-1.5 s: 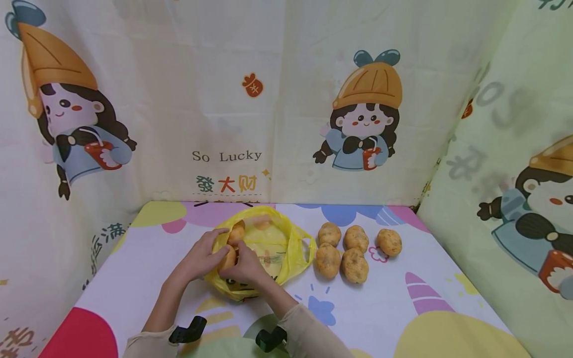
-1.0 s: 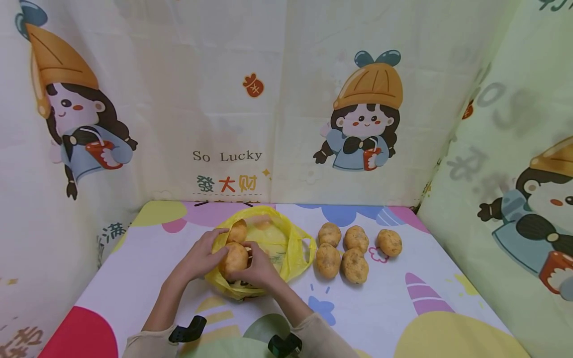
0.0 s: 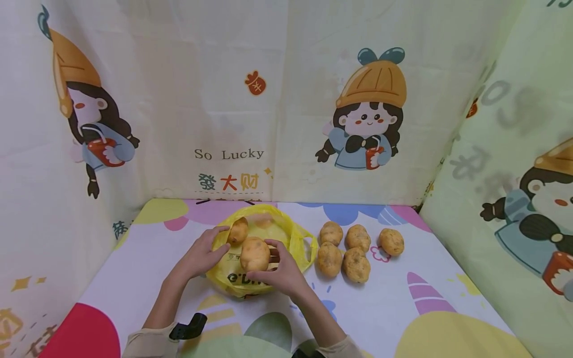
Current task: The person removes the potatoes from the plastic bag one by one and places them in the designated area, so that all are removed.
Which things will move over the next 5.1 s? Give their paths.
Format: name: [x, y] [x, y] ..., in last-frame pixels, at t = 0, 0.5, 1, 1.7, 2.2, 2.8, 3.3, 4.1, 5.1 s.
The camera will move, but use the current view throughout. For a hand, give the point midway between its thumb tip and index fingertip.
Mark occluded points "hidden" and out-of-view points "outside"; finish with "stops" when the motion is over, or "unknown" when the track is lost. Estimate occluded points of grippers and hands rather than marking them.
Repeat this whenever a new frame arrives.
yellow-brown potato: [255, 255] [272, 253] [288, 254] [305, 251] [323, 247] [341, 250] [356, 252] [380, 255] [387, 265]
right hand: [254, 259] [272, 256] [287, 258] [307, 254] [325, 253] [345, 254] [361, 257] [387, 260] [393, 268]

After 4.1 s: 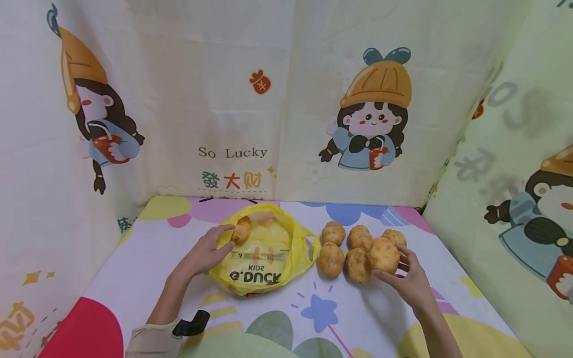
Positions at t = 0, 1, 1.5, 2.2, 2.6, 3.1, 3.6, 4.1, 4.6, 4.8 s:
yellow-brown potato: [383, 256] [389, 266] stops
right hand: [389, 261] [395, 269] [393, 271] [393, 267] [389, 259] [373, 248] [353, 240] [329, 235] [311, 235] [305, 234]

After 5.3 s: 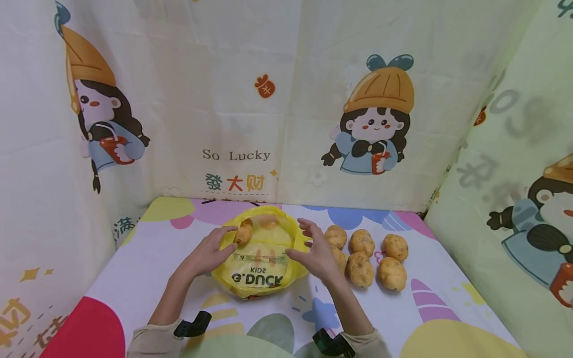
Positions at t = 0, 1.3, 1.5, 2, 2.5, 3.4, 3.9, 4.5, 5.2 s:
right hand: [291, 238] [262, 242] [259, 243] [253, 238] [249, 236] [245, 232] [243, 232] [244, 232] [241, 236]

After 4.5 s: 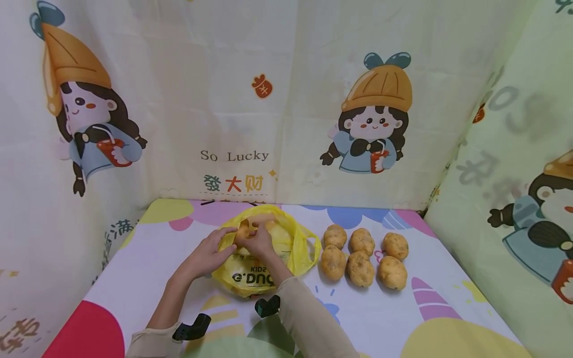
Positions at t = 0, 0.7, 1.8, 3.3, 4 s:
yellow-brown potato: [244, 232] [243, 233] [247, 239] [266, 246] [285, 247]
right hand: [243, 233] [240, 237] [251, 245] [273, 255] [293, 257]

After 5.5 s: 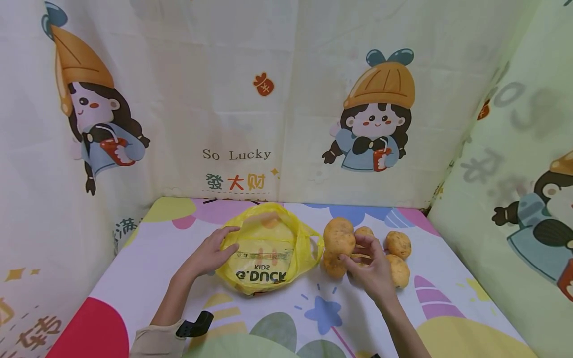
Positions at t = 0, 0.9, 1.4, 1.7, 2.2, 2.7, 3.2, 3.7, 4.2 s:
yellow-brown potato: [339, 239] [376, 241] [395, 246] [406, 249] [422, 255] [429, 264] [428, 271] stops
right hand: [349, 250] [386, 252] [406, 257] [418, 261] [434, 267] [441, 275] stops

